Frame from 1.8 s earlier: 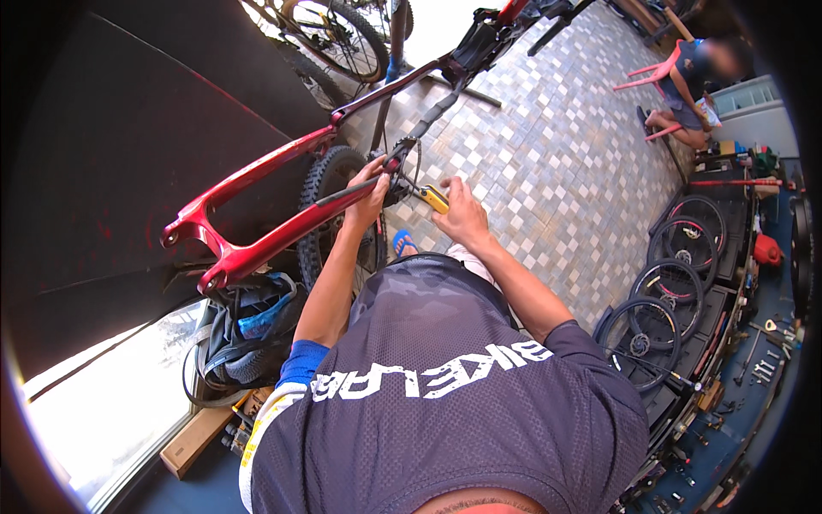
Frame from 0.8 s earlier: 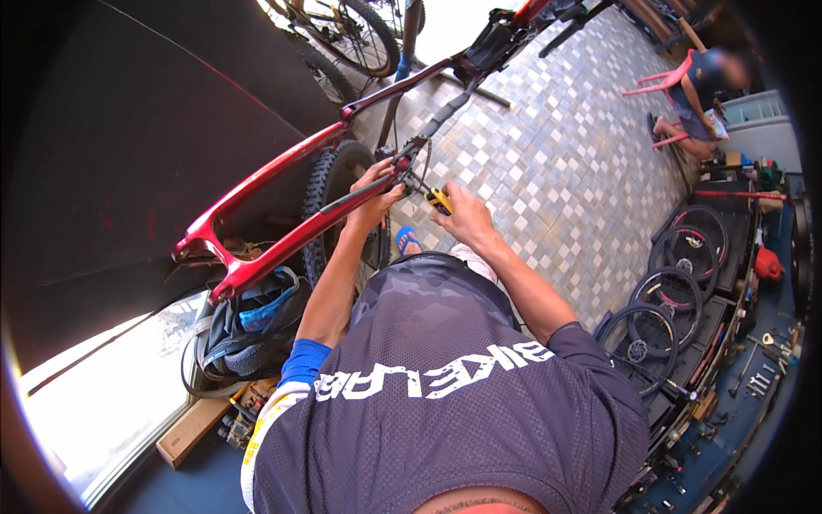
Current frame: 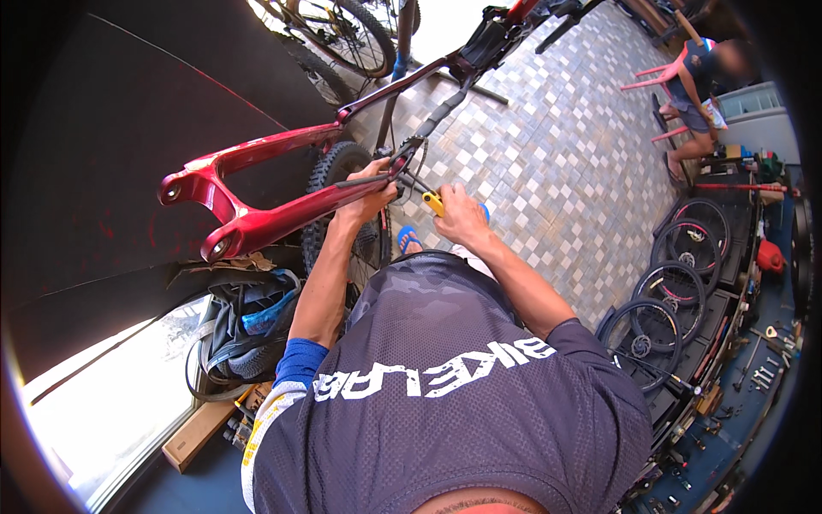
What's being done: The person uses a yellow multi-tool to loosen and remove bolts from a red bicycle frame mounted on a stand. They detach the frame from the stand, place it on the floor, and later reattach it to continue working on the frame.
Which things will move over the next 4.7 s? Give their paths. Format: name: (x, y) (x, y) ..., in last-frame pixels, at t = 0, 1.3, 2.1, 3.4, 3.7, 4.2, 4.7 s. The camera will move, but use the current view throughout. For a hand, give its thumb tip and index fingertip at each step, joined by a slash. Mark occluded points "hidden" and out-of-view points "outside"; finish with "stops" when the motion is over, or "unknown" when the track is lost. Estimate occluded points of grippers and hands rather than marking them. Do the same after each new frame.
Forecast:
yellow folding multi-tool: (434, 203) (419, 197) (455, 188) (437, 150) (389, 70) (303, 70) (298, 72)
red bicycle frame: (327, 199) (330, 200) (333, 215) (328, 208) (322, 207) (329, 185) (329, 185)
left hand: (395, 183)/(389, 158) (398, 185)/(391, 158) (391, 197)/(382, 191) (397, 168)/(420, 181) (361, 142)/(385, 146) (330, 91)/(334, 104) (303, 86)/(296, 84)
right hand: (439, 215)/(441, 193) (405, 172)/(408, 172) (432, 196)/(434, 188) (456, 141)/(423, 144) (402, 62)/(368, 56) (282, 58)/(288, 70) (282, 65)/(283, 85)

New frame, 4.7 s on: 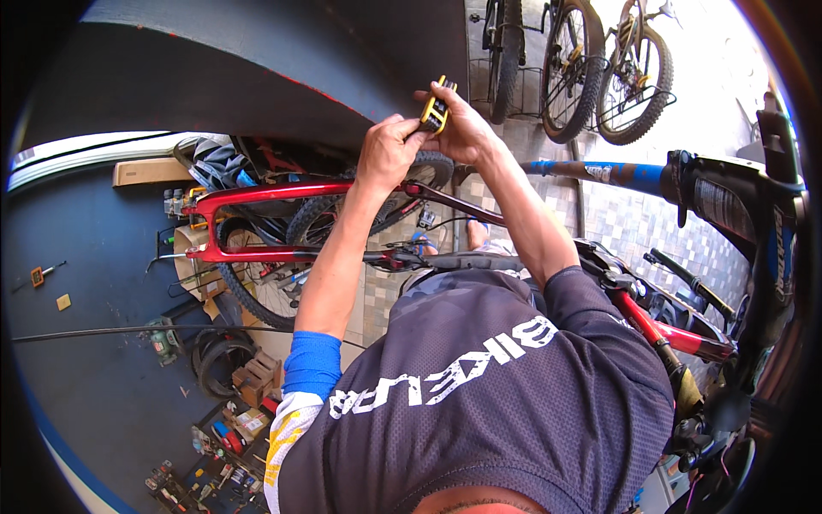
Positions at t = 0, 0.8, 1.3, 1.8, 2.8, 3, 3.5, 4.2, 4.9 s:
yellow folding multi-tool: (437, 108) (437, 114) (429, 118) (422, 117) (435, 120) (429, 122) (427, 115) (433, 117) (420, 111)
left hand: (419, 130)/(420, 119) (422, 157)/(417, 160) (423, 163)/(412, 164) (429, 136)/(420, 156) (441, 148)/(418, 137) (434, 137)/(409, 134) (437, 127)/(408, 119) (445, 139)/(415, 135) (444, 140)/(414, 129)
right hand: (434, 84)/(417, 99) (422, 103)/(429, 89) (409, 98)/(421, 100) (416, 85)/(395, 97) (431, 88)/(434, 88) (437, 79)/(427, 88) (415, 76)/(416, 86) (433, 76)/(438, 83) (404, 91)/(422, 91)

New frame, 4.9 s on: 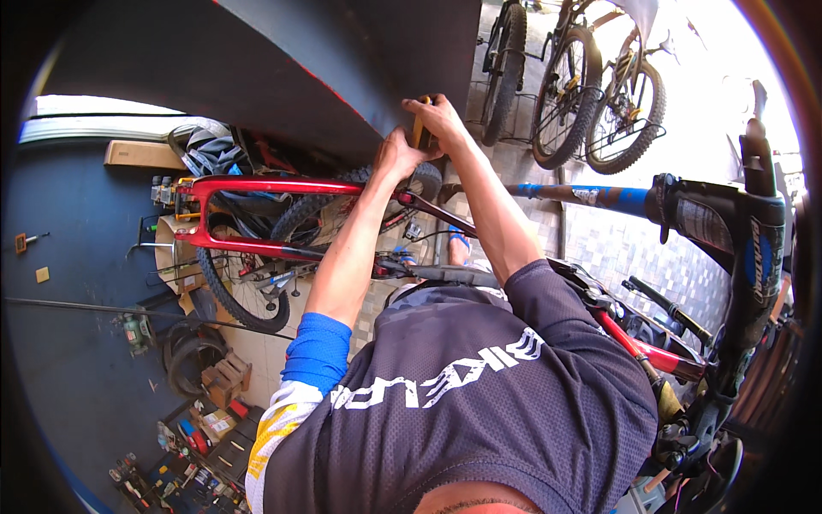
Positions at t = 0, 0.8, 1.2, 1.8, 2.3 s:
yellow folding multi-tool: (420, 123) (426, 131) (424, 128) (435, 132) (428, 126)
left hand: (440, 154)/(411, 141) (432, 145)/(415, 158) (443, 148)/(413, 137) (430, 148)/(429, 157) (428, 142)/(409, 141)
right hand: (408, 102)/(423, 104) (430, 91)/(422, 97) (413, 89)/(418, 98) (436, 87)/(431, 99) (431, 87)/(419, 96)

